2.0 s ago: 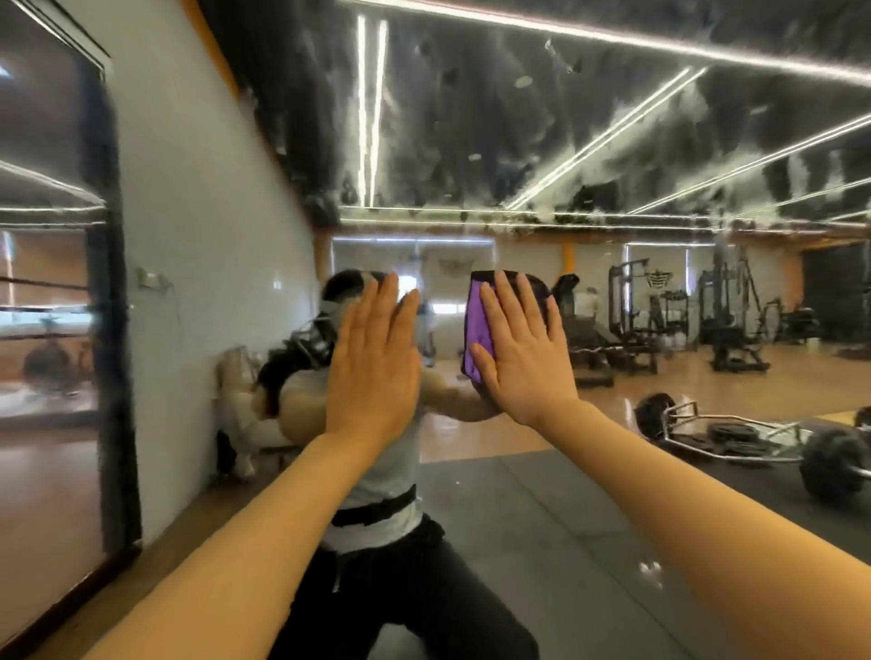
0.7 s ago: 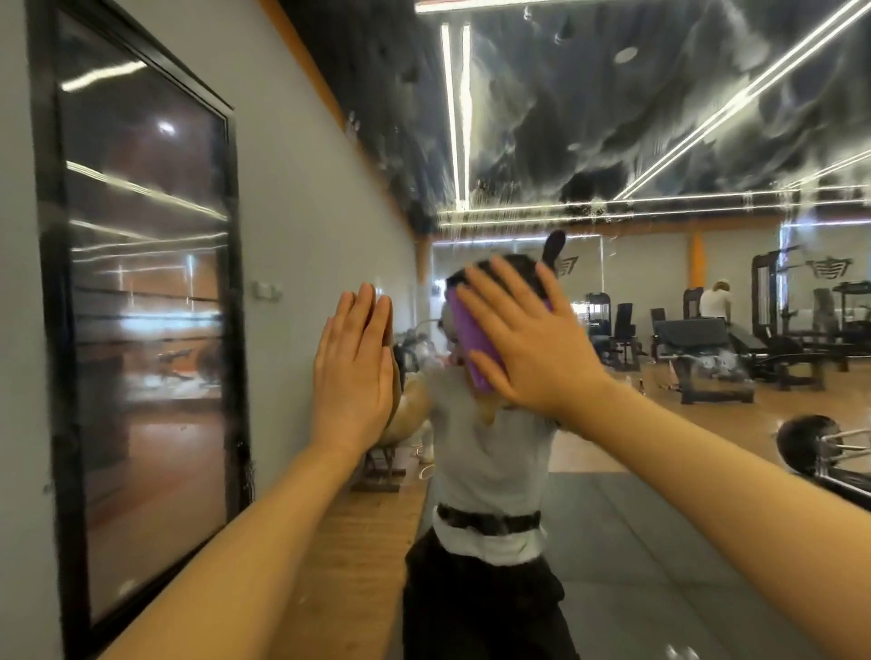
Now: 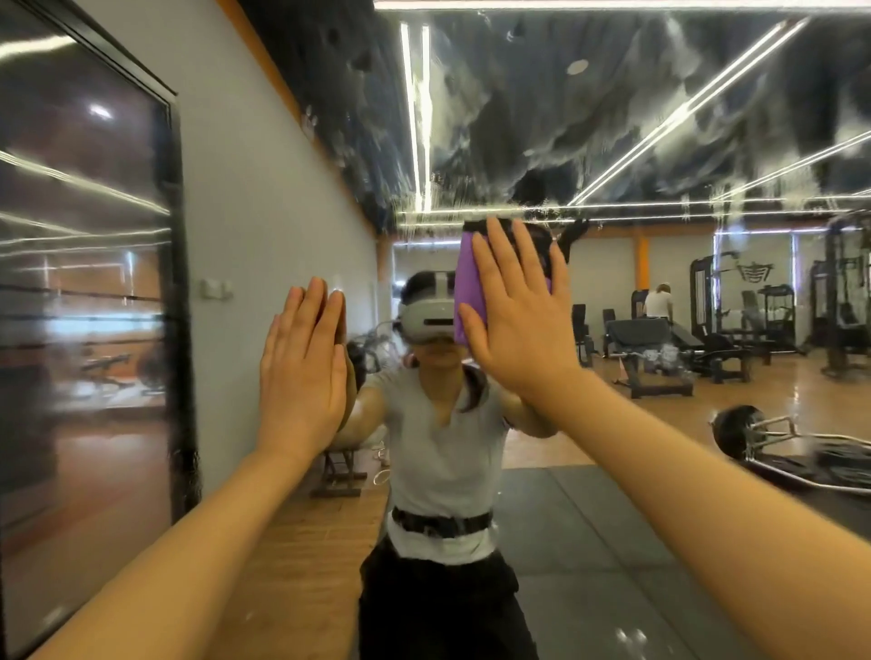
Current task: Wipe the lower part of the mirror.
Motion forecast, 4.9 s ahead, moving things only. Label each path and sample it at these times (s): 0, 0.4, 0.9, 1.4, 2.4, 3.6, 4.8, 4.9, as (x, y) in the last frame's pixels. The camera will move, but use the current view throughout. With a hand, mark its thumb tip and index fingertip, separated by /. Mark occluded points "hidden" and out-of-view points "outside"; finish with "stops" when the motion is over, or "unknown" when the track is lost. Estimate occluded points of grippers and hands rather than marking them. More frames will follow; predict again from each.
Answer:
purple cleaning cloth with black trim: (489, 280) (493, 295) (565, 257) (567, 229) (464, 355) (630, 380) (620, 408) (620, 409)
left hand: (339, 342)/(329, 290) (336, 344)/(325, 292) (335, 344)/(326, 291) (339, 343)/(324, 288) (337, 345)/(328, 288) (340, 344)/(326, 288) (363, 351)/(361, 289) (415, 373)/(428, 313)
right hand: (464, 301)/(485, 237) (466, 314)/(480, 249) (544, 262)/(583, 208) (544, 234)/(586, 180) (434, 375)/(452, 309) (616, 377)/(651, 333) (598, 412)/(628, 360) (597, 411)/(626, 360)

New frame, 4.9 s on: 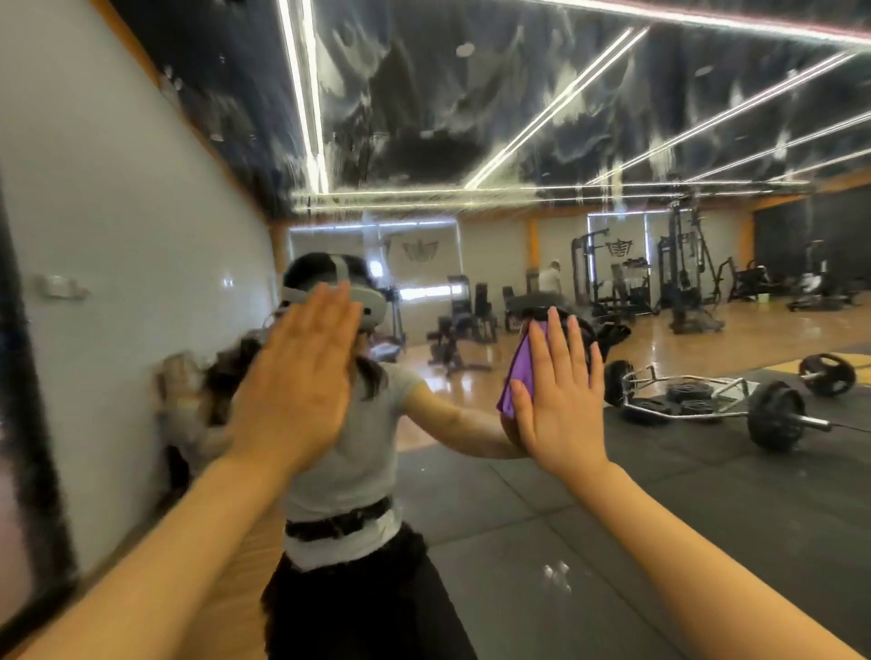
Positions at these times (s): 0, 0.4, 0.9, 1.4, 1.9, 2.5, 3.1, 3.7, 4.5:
purple cleaning cloth with black trim: (533, 367) (532, 369) (598, 339) (615, 341) (596, 332) (592, 354) (605, 403) (575, 419) (573, 302)
left hand: (332, 353)/(340, 287) (480, 366)/(481, 308) (478, 366)/(480, 315) (524, 353)/(480, 315) (514, 361)/(480, 317) (502, 368)/(484, 314) stops
right hand: (514, 371)/(535, 321) (516, 370)/(540, 317) (579, 349)/(581, 296) (601, 359)/(596, 305) (582, 345)/(584, 288) (575, 369)/(585, 310) (586, 417)/(589, 359) (561, 439)/(562, 379) (563, 317)/(562, 255)

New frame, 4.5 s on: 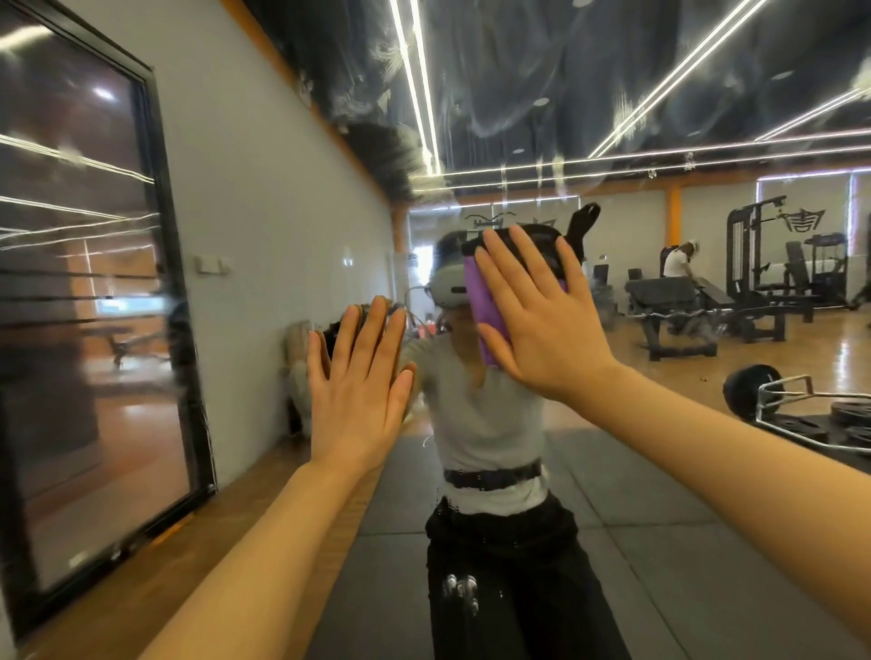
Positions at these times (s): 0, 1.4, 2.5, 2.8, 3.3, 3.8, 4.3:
purple cleaning cloth with black trim: (498, 297) (523, 396) (534, 234) (550, 378) (559, 272) (578, 341) (658, 198)
left hand: (404, 363)/(390, 308) (407, 367)/(390, 308) (408, 368)/(391, 310) (410, 366)/(390, 308) (439, 318)/(425, 274) (492, 298)/(485, 240) (494, 297)/(482, 243)
right hand: (482, 313)/(489, 242) (509, 420)/(506, 348) (505, 249)/(537, 176) (526, 402)/(543, 327) (532, 287)/(563, 216) (554, 357)/(573, 285) (635, 209)/(667, 135)

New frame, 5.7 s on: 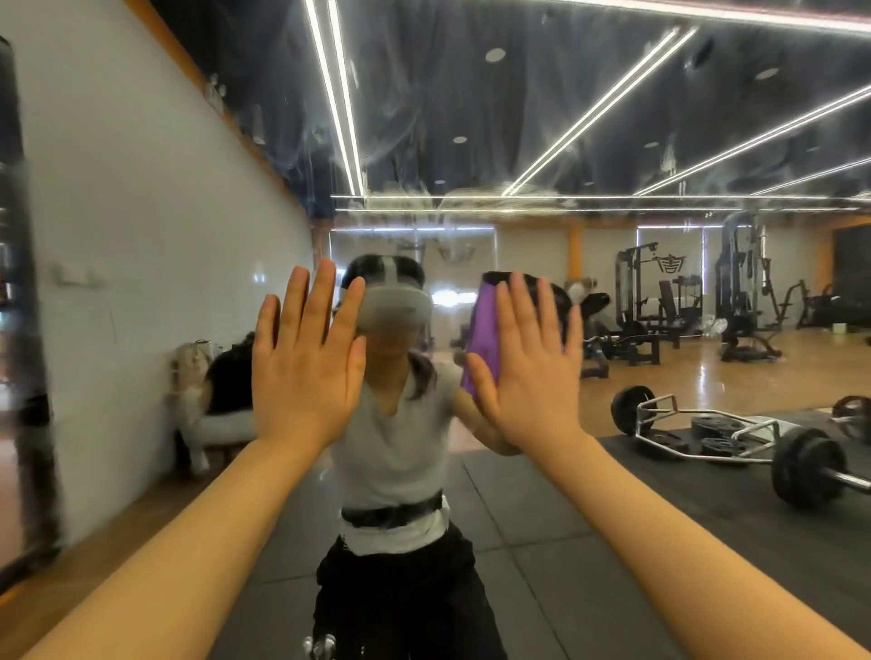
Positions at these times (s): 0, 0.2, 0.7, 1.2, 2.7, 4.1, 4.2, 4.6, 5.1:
purple cleaning cloth with black trim: (498, 333) (546, 337) (493, 373) (461, 390) (574, 402) (555, 273) (595, 279) (450, 289) (574, 297)
right hand: (469, 346)/(504, 285) (522, 342)/(559, 293) (467, 380)/(496, 321) (439, 398)/(469, 340) (556, 403)/(584, 350) (533, 277)/(561, 223) (576, 277)/(604, 229) (420, 302)/(437, 240) (553, 298)/(576, 251)

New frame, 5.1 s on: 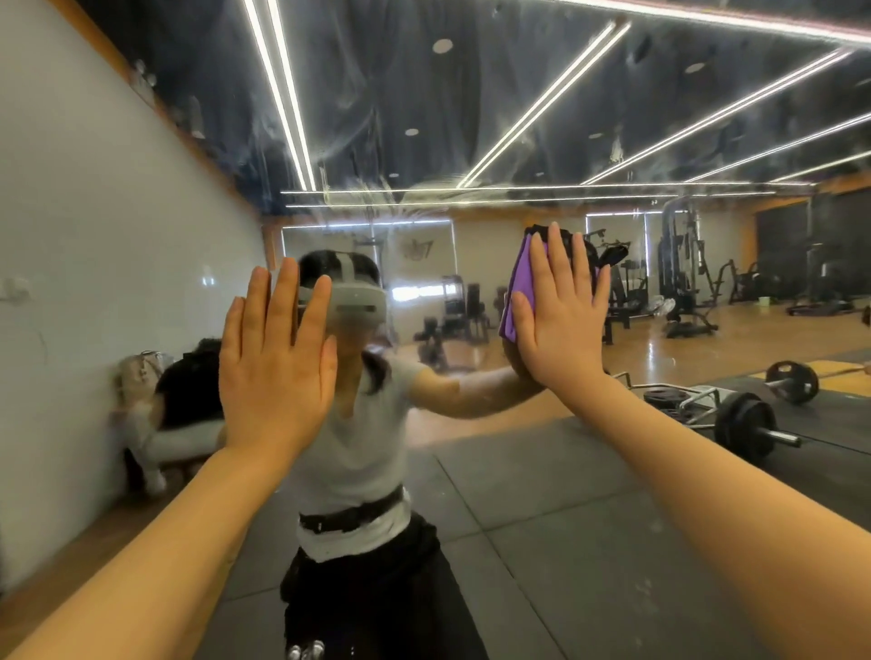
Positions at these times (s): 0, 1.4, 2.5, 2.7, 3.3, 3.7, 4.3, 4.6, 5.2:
purple cleaning cloth with black trim: (536, 286) (656, 256) (655, 225) (613, 232) (667, 266) (681, 279) (676, 301) (670, 300) (691, 332)
left hand: (330, 330)/(313, 268) (547, 286)/(509, 245) (544, 287)/(512, 241) (544, 287)/(512, 241) (547, 287)/(515, 241) (546, 290)/(517, 242) stops
right hand: (517, 287)/(536, 241) (638, 268)/(635, 220) (632, 226)/(646, 179) (595, 241)/(598, 194) (645, 268)/(657, 220) (658, 285)/(669, 238) (657, 304)/(664, 257) (649, 304)/(662, 258) (674, 333)/(681, 289)

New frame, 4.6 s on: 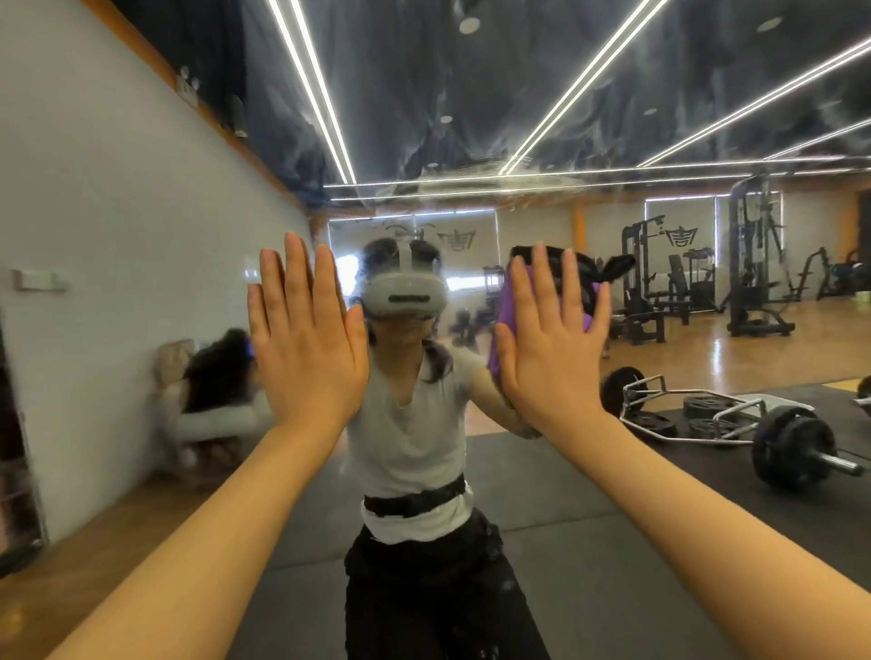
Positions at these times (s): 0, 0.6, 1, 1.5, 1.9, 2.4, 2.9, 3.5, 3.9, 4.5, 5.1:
purple cleaning cloth with black trim: (528, 310) (556, 351) (479, 359) (511, 375) (570, 368) (569, 328) (464, 334) (449, 298) (547, 274) (437, 303) (570, 371)
right hand: (498, 315)/(523, 258) (530, 352)/(552, 296) (450, 371)/(456, 311) (481, 379)/(489, 322) (544, 372)/(559, 317) (542, 330)/(567, 271) (435, 353)/(439, 287) (414, 311)/(425, 249) (514, 280)/(532, 219) (411, 318)/(406, 258) (537, 372)/(541, 318)

